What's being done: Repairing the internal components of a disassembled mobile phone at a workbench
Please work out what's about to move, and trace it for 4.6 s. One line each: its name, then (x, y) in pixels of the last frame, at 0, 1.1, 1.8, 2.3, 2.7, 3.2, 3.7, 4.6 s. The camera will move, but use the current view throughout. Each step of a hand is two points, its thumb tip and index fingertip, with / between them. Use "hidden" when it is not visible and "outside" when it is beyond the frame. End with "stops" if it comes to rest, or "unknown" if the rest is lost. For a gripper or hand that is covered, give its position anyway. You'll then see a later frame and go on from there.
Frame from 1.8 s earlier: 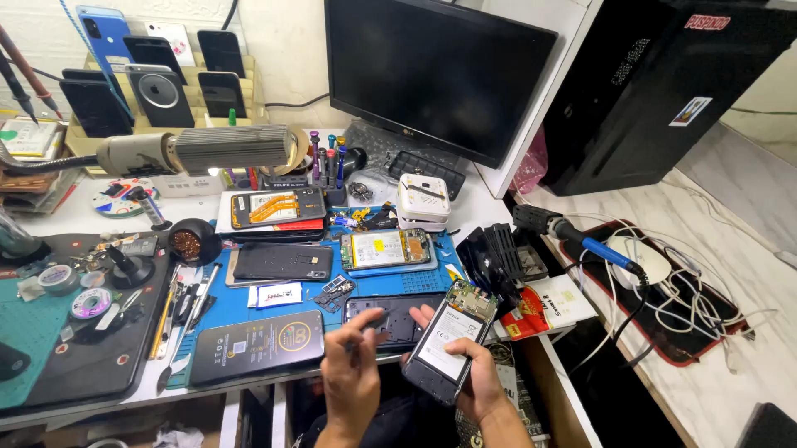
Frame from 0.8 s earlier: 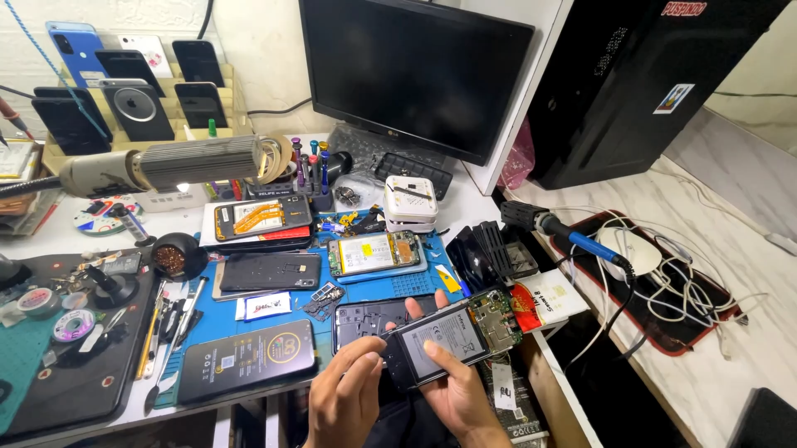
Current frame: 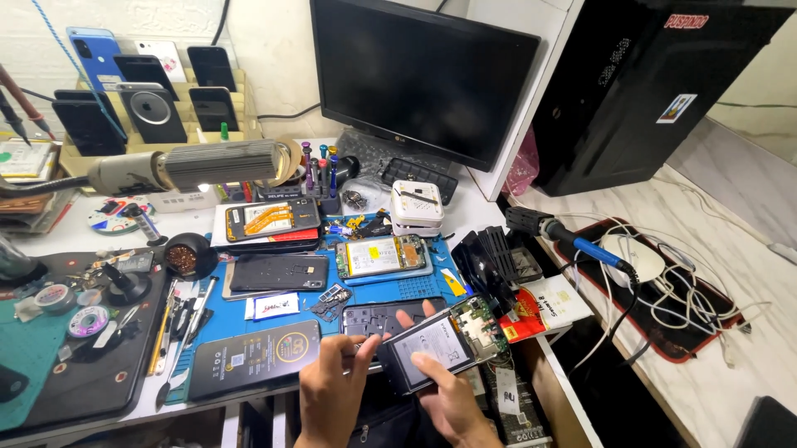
opened phone with exposed battery and circuit board: (441, 345) (457, 341) (452, 342) (453, 342) (454, 343) (452, 349) (434, 358) (467, 341)
small black precision screwdriver: (366, 361) (378, 345) (372, 343) (372, 344) (372, 347) (353, 335) (384, 347) (391, 366)
left hand: (376, 345)/(353, 350) (369, 349)/(366, 343) (377, 349)/(356, 341) (383, 352)/(359, 347) (375, 351)/(361, 349) (351, 344)/(340, 349) (380, 352)/(377, 358) (391, 373)/(375, 381)
right hand: (414, 357)/(410, 355) (427, 350)/(444, 302) (424, 351)/(441, 305) (425, 351)/(442, 304) (424, 350)/(440, 304) (435, 356)/(432, 313) (422, 368)/(403, 329) (447, 348)/(459, 299)

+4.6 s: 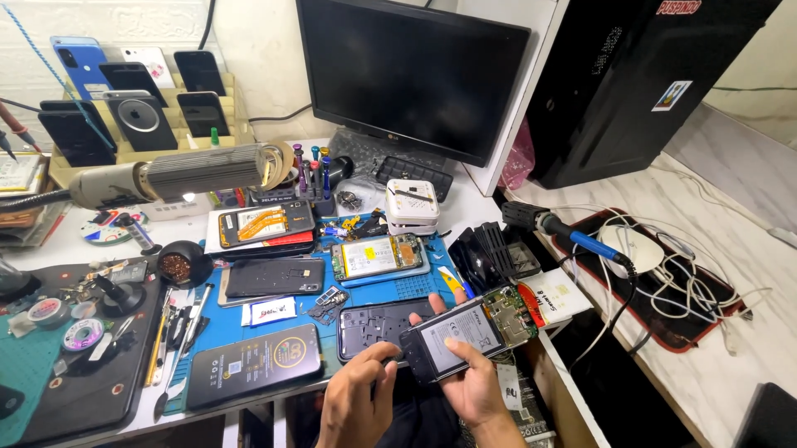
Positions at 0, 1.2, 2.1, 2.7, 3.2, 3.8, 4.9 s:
opened phone with exposed battery and circuit board: (467, 335) (459, 338) (464, 331) (464, 332) (464, 333) (439, 348) (475, 330)
small black precision screwdriver: (391, 362) (376, 355) (387, 349) (391, 349) (389, 348) (360, 331) (404, 373)
left hand: (392, 369)/(376, 378) (393, 360)/(373, 338) (398, 354)/(374, 352) (408, 356)/(379, 354) (402, 356)/(379, 346) (358, 342)/(344, 349) (411, 373)/(395, 389)
right hand: (448, 342)/(458, 293) (434, 350)/(445, 298) (438, 342)/(453, 294) (437, 344)/(454, 296) (437, 344)/(453, 295) (426, 363)/(410, 316) (454, 336)/(469, 289)

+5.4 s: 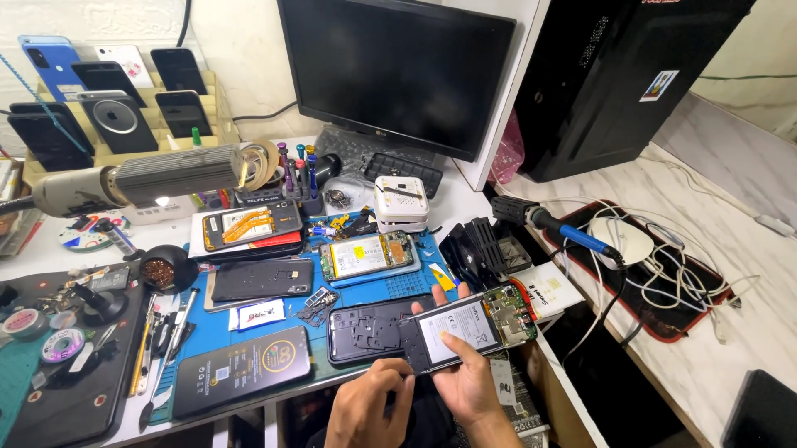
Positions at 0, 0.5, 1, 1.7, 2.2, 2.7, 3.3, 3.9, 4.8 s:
opened phone with exposed battery and circuit board: (467, 329) (471, 328) (465, 329) (469, 326) (470, 325) (471, 326) (416, 354) (464, 330) (469, 329)
small black precision screwdriver: (401, 380) (403, 365) (389, 364) (400, 365) (400, 364) (379, 356) (352, 344) (378, 361) (387, 369)
left hand: (411, 377)/(399, 394) (402, 375)/(399, 384) (401, 362)/(386, 364) (416, 370)/(397, 359) (418, 370)/(397, 358) (397, 359)/(383, 355) (362, 344)/(352, 344) (386, 363)/(368, 365) (394, 366)/(383, 370)
right hand: (444, 335)/(462, 286) (442, 336)/(468, 286) (438, 335)/(464, 288) (442, 333)/(468, 286) (443, 332)/(470, 286) (443, 332)/(471, 285) (403, 375)/(385, 323) (447, 336)/(457, 286) (448, 337)/(462, 284)

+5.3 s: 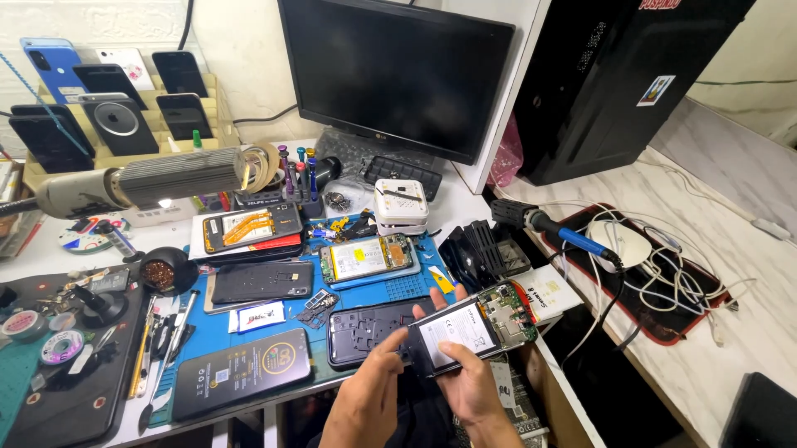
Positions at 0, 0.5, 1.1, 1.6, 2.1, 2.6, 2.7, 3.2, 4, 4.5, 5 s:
opened phone with exposed battery and circuit board: (468, 330) (466, 332) (468, 332) (467, 331) (466, 330) (423, 353) (423, 351) (422, 353) (445, 337) (451, 336) (458, 334)
small black precision screwdriver: (401, 358) (377, 359) (379, 353) (380, 352) (353, 347) (360, 341) (360, 342) (360, 343) (356, 369) (370, 358) (370, 357)
left hand: (392, 371)/(401, 370) (381, 355)/(364, 354) (392, 356)/(369, 350) (393, 357)/(371, 348) (362, 348)/(349, 351) (364, 347)/(353, 352) (366, 347)/(355, 353) (367, 347)/(356, 353) (374, 360)/(349, 354) (382, 362)/(364, 356) (379, 360)/(363, 355)
right hand: (441, 343)/(458, 287) (439, 343)/(457, 289) (440, 344)/(460, 289) (439, 341)/(460, 288) (440, 340)/(457, 287) (409, 369)/(391, 321) (411, 367)/(392, 321) (410, 368)/(392, 320) (431, 347)/(433, 294) (433, 347)/(442, 292) (438, 346)/(449, 290)

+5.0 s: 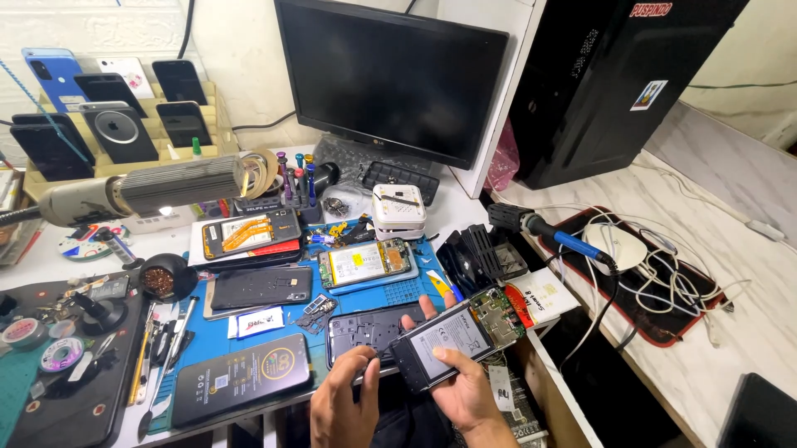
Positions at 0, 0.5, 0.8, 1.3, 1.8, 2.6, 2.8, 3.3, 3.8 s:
left hand: (377, 366)/(362, 361) (378, 363)/(362, 357) (378, 364)/(362, 357) (379, 364)/(364, 358) (373, 357)/(355, 351) (354, 359)/(340, 352) (365, 360)/(349, 352) (352, 357)/(355, 343) (349, 357)/(352, 344)

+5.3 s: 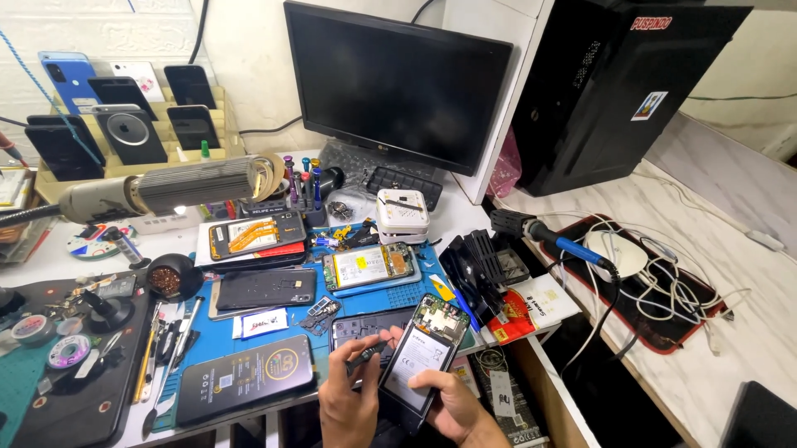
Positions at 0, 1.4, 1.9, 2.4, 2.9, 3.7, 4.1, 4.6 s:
opened phone with exposed battery and circuit board: (423, 362) (467, 340) (462, 344) (469, 341) stops
small black precision screwdriver: (362, 357) (389, 374) (382, 370) (385, 367) (387, 366) (393, 366) (392, 365) (371, 364)
left hand: (377, 358)/(365, 342) (399, 375)/(382, 362) (388, 369)/(362, 375) (386, 372)/(366, 367) (394, 373)/(372, 365) (400, 378)/(377, 368) (404, 375)/(381, 358) (384, 367)/(374, 357)
right hand: (409, 380)/(389, 330) (443, 350)/(461, 297) (434, 357)/(453, 300) (442, 352)/(466, 297) (443, 349)/(468, 297) (445, 350)/(468, 297) stops

